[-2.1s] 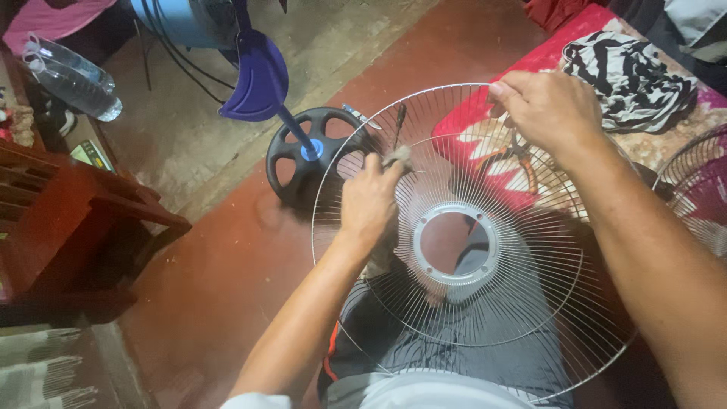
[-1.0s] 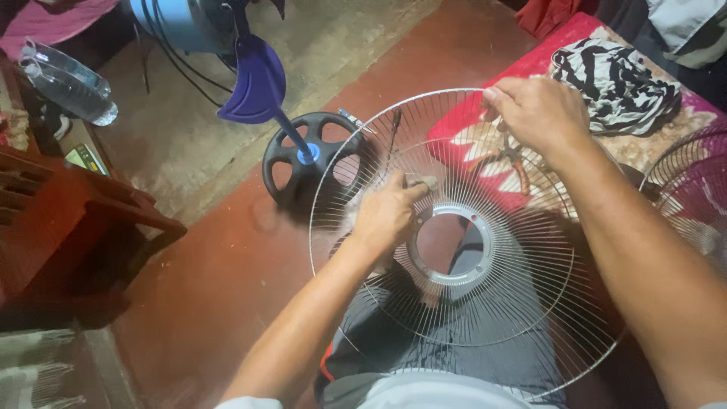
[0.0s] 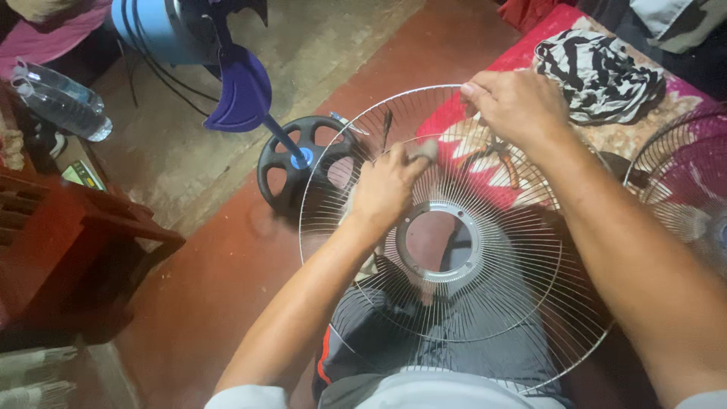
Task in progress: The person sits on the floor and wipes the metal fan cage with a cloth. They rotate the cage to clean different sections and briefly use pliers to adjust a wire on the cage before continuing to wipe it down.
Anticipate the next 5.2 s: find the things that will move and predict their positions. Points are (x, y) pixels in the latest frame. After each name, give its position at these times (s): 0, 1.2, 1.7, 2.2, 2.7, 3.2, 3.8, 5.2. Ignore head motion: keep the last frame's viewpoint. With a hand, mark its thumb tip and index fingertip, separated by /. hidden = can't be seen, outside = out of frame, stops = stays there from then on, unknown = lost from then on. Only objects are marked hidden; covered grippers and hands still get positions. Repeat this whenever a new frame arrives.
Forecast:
small beige cleaning rag: (386, 199) (367, 218) (371, 221) (373, 239) (401, 210) (406, 214) (393, 219) (412, 191)
left hand: (406, 185)/(427, 159) (414, 227)/(435, 211) (423, 230)/(446, 211) (432, 259)/(450, 256) (434, 186)/(459, 156) (433, 199)/(462, 189) (455, 207)/(466, 167) (466, 190)/(482, 176)

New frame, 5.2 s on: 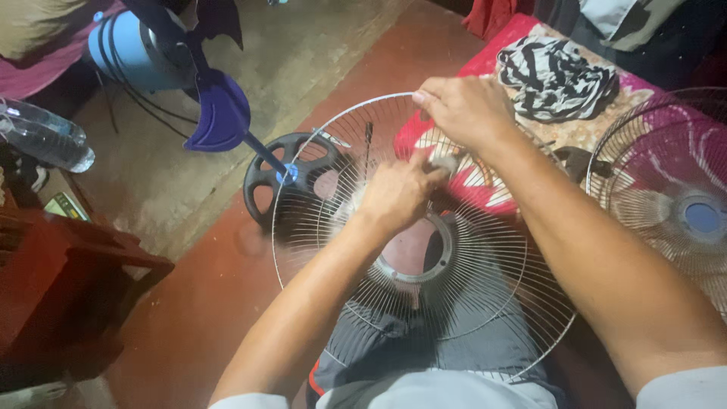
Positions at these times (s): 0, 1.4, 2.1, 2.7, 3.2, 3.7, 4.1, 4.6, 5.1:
silver wire fan cage with open centre ring: (411, 244) (422, 245) (419, 247) (418, 248) (424, 247) (405, 217) (414, 239) (438, 248) (447, 245)
small beige cleaning rag: (381, 195) (363, 222) (350, 216) (356, 238) (357, 237) (308, 201) (348, 198) (377, 203) (398, 200)
left hand: (430, 190)/(445, 177) (363, 196)/(362, 181) (378, 197)/(391, 173) (348, 210)/(357, 182) (350, 214)/(350, 196) (292, 197)/(288, 168) (355, 198)/(342, 172) (385, 219)/(376, 187) (402, 212)/(410, 183)
right hand: (417, 95)/(424, 99) (435, 102)/(440, 108) (431, 105)/(436, 112) (429, 103)/(433, 106) (436, 105)/(441, 114) (458, 50)/(453, 63) (504, 120)/(504, 130) (534, 151)/(535, 144) (518, 161)/(522, 135)

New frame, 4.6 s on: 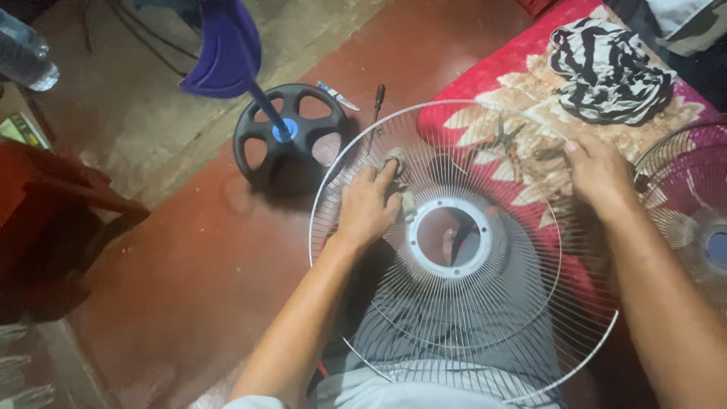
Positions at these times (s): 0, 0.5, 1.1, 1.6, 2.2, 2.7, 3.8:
small beige cleaning rag: (392, 182) (413, 180) (434, 161) (440, 158) (436, 160) (427, 159) (405, 136)
left hand: (398, 201)/(393, 164) (416, 194)/(428, 164) (430, 172)/(443, 161) (432, 173)/(446, 159) (431, 172)/(444, 154) (427, 176)/(436, 162) (417, 152)/(428, 138)
right hand: (570, 146)/(571, 138) (552, 154)/(560, 126) (476, 184)/(478, 155) (468, 179)/(476, 151) stops

